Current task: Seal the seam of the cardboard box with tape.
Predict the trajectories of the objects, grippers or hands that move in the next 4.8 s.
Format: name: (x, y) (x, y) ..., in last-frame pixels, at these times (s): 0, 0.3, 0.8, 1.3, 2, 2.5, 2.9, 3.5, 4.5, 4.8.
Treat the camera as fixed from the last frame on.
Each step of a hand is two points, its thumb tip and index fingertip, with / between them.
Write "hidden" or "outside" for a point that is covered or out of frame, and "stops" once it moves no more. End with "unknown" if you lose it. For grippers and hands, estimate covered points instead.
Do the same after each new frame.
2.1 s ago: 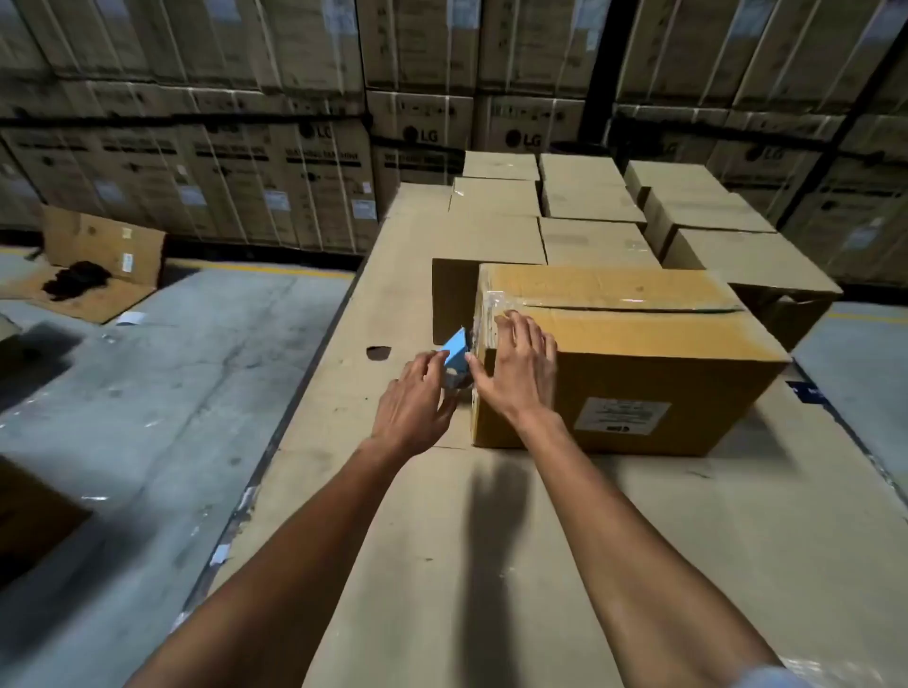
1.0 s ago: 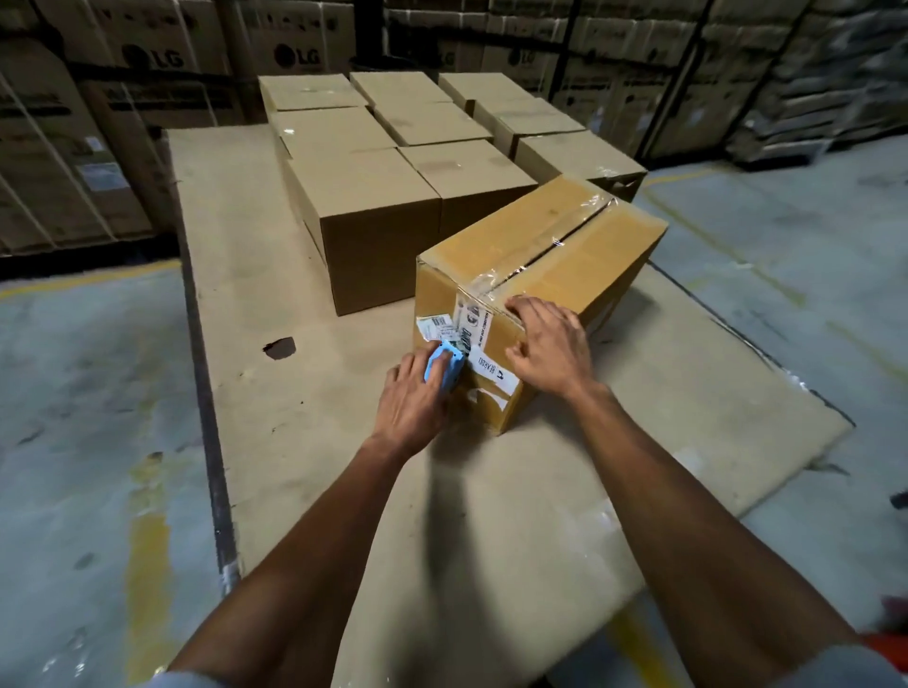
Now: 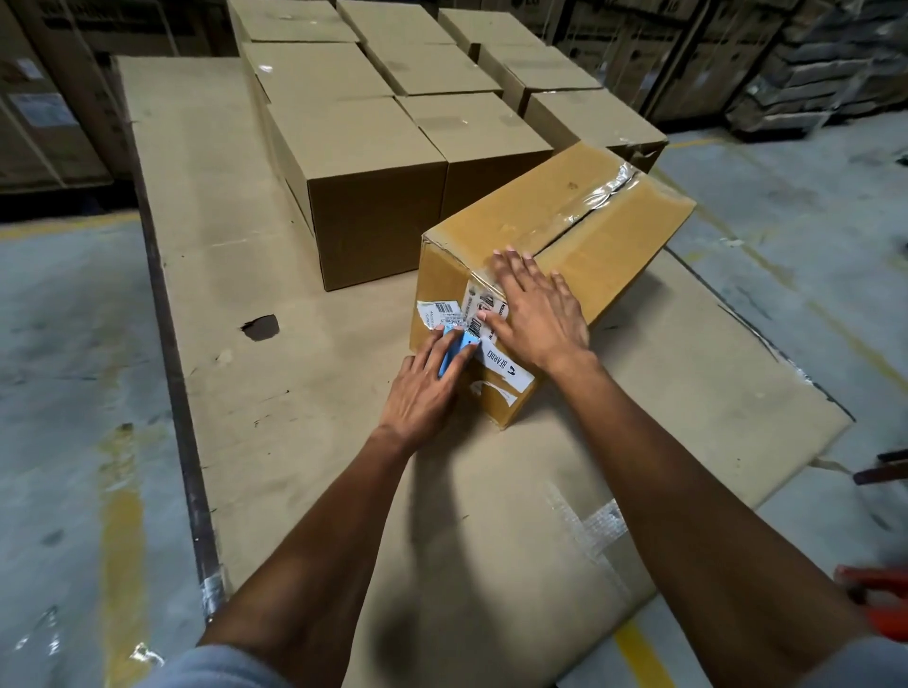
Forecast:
blue tape cutter with tape roll: (457, 352) (458, 353) (462, 349) (457, 346) (447, 347) (444, 346) (456, 384) (448, 365) (425, 366) (410, 390)
left hand: (449, 400)/(466, 342) (449, 402)/(464, 343) (442, 396)/(467, 335) (441, 393)/(462, 335) (435, 384)/(463, 336) (440, 382)/(463, 332) (450, 409)/(472, 374) (434, 404)/(456, 361) (428, 407)/(431, 347) (401, 406)/(400, 342)
right hand: (479, 308)/(502, 246) (476, 324)/(503, 246) (471, 349)/(490, 246) (477, 341)/(491, 247) (476, 344)/(492, 247) (477, 345)/(494, 247) (475, 345)/(492, 244) (471, 328)/(480, 248) (445, 366)/(418, 305) (413, 359)/(400, 320)

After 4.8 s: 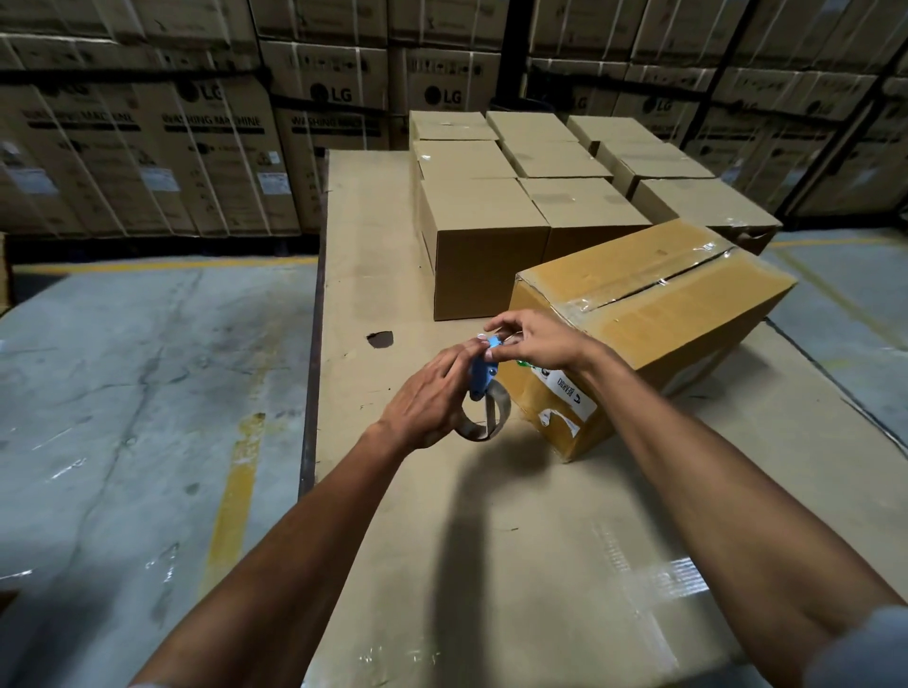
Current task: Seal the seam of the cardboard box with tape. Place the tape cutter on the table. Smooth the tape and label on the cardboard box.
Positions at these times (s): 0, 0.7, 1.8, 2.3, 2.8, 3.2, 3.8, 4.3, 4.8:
blue tape cutter with tape roll: (482, 390) (453, 401) (448, 396) (426, 399) stops
left hand: (471, 393)/(480, 345) (459, 437)/(458, 379) (439, 402)/(447, 374) (497, 347)/(502, 327) (543, 340)/(541, 330) (575, 345)/(550, 317) (540, 348)/(544, 318) (499, 336)/(507, 317) (480, 332)/(481, 319)
right hand: (487, 358)/(484, 331) (466, 379)/(470, 394) (474, 377)/(470, 386) (521, 297)/(516, 296) (590, 321)/(587, 301) (576, 324)/(570, 295) (577, 324)/(566, 293) (527, 335)/(533, 329) (540, 343)/(531, 334)

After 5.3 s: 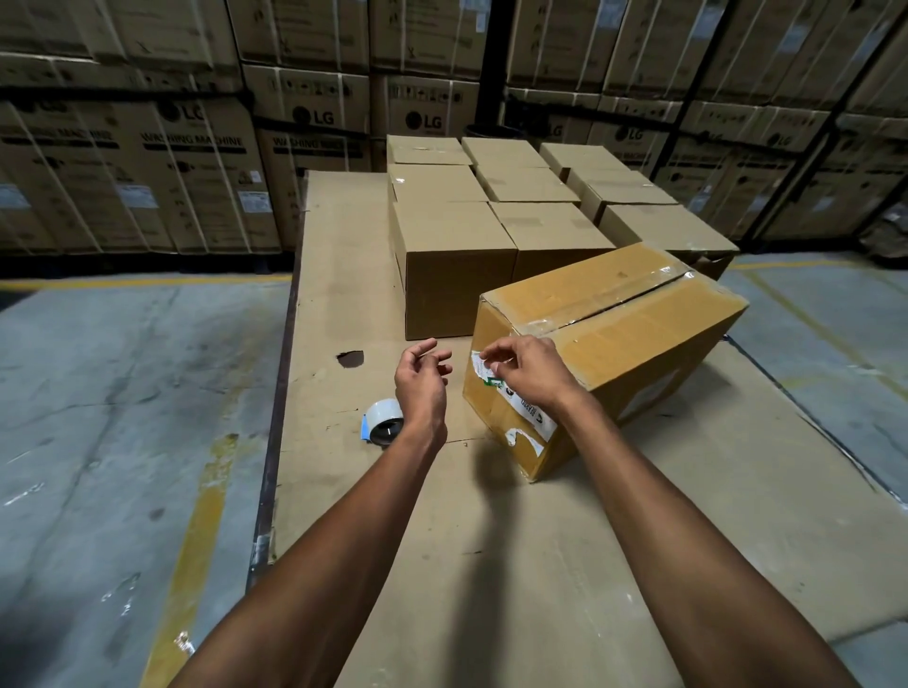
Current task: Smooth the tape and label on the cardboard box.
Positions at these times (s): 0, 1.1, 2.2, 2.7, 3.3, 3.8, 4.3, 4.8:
left hand: (430, 357)/(436, 343) (573, 371)/(587, 345) (566, 369)/(584, 344) (564, 380)/(581, 347) (567, 373)/(581, 344) (562, 383)/(580, 344) stops
right hand: (496, 364)/(482, 354) (588, 374)/(616, 351) (576, 371)/(593, 347) (564, 384)/(593, 348) (570, 371)/(595, 347) (564, 387)/(595, 347) stops

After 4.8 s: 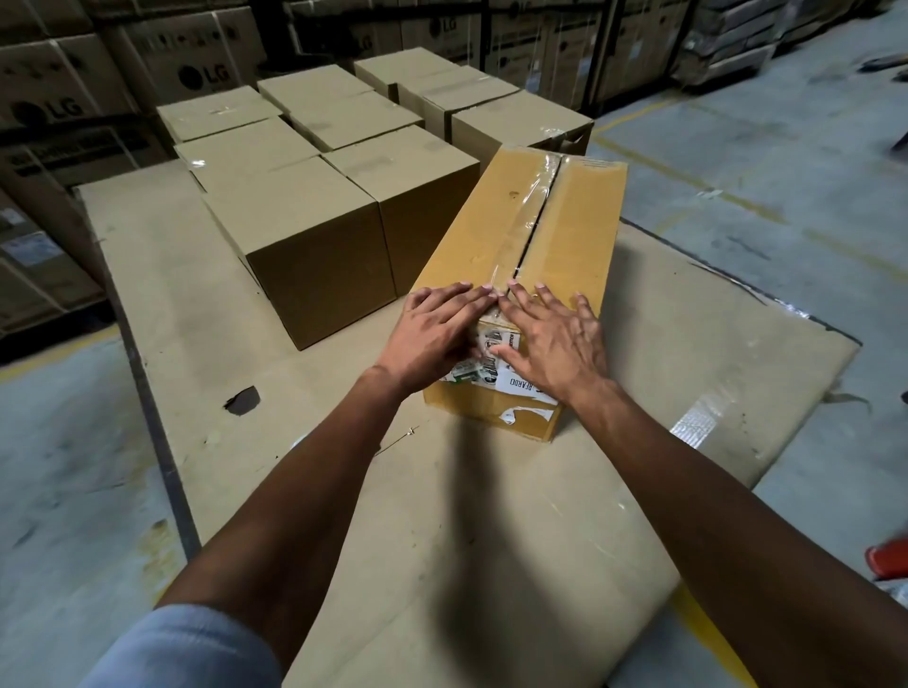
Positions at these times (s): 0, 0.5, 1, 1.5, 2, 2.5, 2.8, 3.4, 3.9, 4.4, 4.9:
left hand: (482, 346)/(488, 292) (482, 338)/(486, 290) (489, 302)/(484, 277) (502, 291)/(472, 259) (509, 295)/(470, 254) (497, 287)/(472, 261) (485, 306)/(491, 288) (486, 344)/(485, 291) (471, 345)/(484, 290) (478, 300)/(450, 263) (494, 341)/(470, 293)
right hand: (488, 345)/(501, 286) (491, 349)/(505, 286) (507, 312)/(543, 262) (510, 295)/(557, 263) (501, 303)/(555, 263) (520, 297)/(541, 261) (506, 305)/(508, 279) (495, 345)/(503, 288) (495, 349)/(501, 287) (510, 310)/(499, 265) (557, 287)/(555, 241)

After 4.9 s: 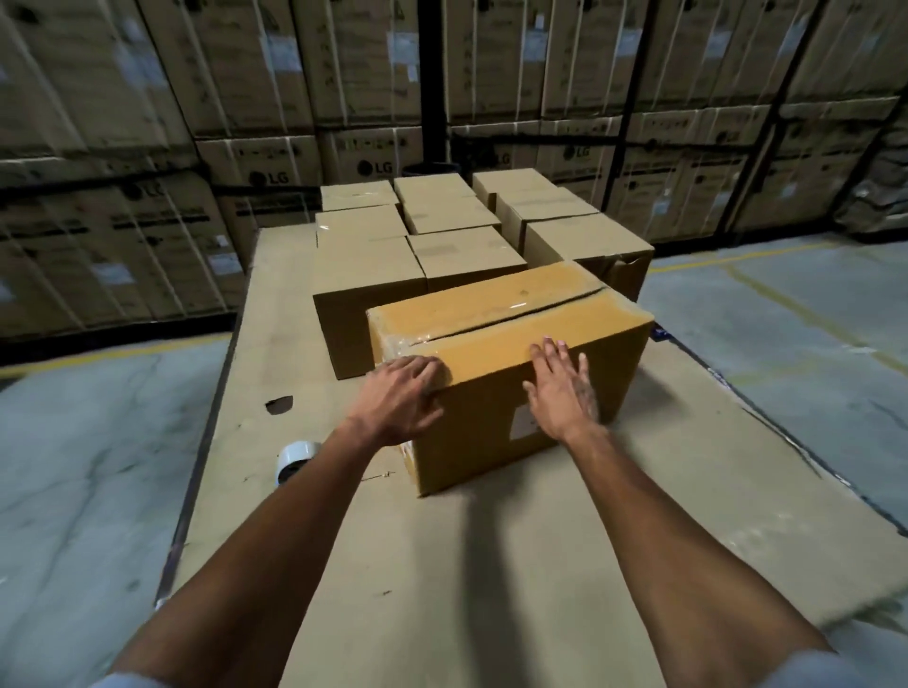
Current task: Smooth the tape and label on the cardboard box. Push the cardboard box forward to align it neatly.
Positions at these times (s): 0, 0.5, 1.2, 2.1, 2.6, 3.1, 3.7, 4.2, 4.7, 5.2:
yellow-brown cardboard box with labels: (508, 369) (498, 365) (471, 340) (483, 334) stops
blue tape cutter with tape roll: (298, 461) (298, 461) (298, 461) (298, 461) (322, 465) (335, 466) (346, 473) stops
left hand: (445, 407)/(440, 362) (458, 398)/(459, 348) (418, 363)/(424, 318) (381, 417)/(377, 367) (282, 495)/(285, 449) (284, 480)/(290, 437) (292, 470)/(293, 435) (293, 474)/(295, 433) (316, 449)/(295, 443) (303, 443)/(286, 432)
right hand: (527, 380)/(537, 340) (518, 372)/(541, 326) (489, 346)/(503, 298) (459, 398)/(448, 360) (374, 464)/(376, 443) (350, 468)/(363, 465) (351, 462)/(349, 466) (342, 464)/(341, 469) (348, 460)/(348, 462) (353, 474)/(348, 468)

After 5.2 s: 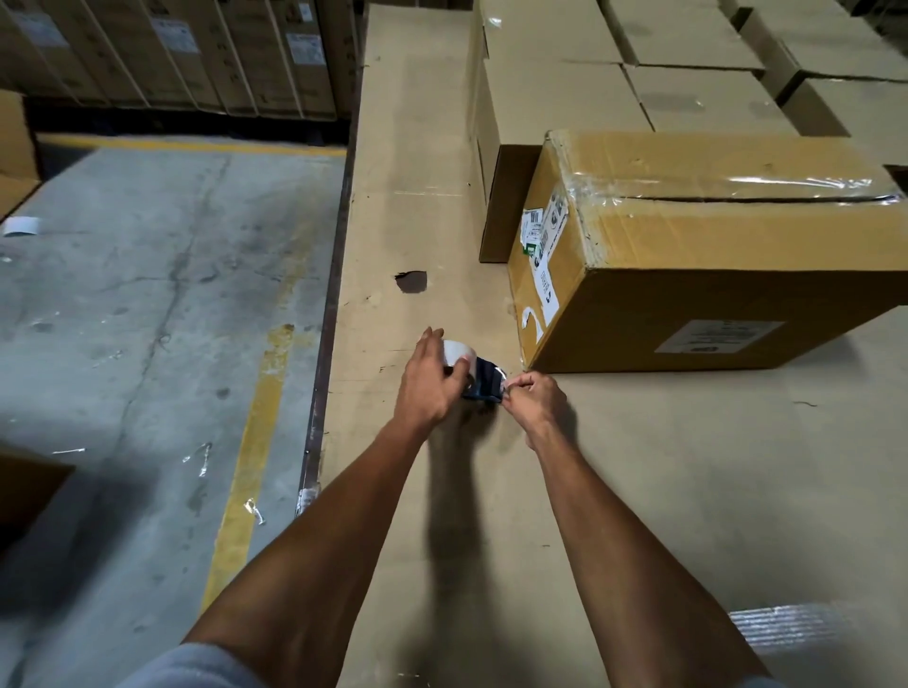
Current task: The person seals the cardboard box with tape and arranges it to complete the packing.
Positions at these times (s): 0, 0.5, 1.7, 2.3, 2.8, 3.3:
blue tape cutter with tape roll: (472, 373) (474, 372) (454, 374) (458, 376) (444, 361) (441, 339)
left hand: (465, 356)/(438, 331) (470, 354)/(438, 324) (447, 390)/(441, 342) (463, 384)/(445, 353) (436, 380)/(435, 330) (394, 354)/(431, 304)
right hand: (507, 397)/(502, 389) (508, 392)/(506, 387) (506, 379)/(504, 377) (508, 379)/(505, 376) (490, 365)/(480, 369) (478, 344)/(468, 343)

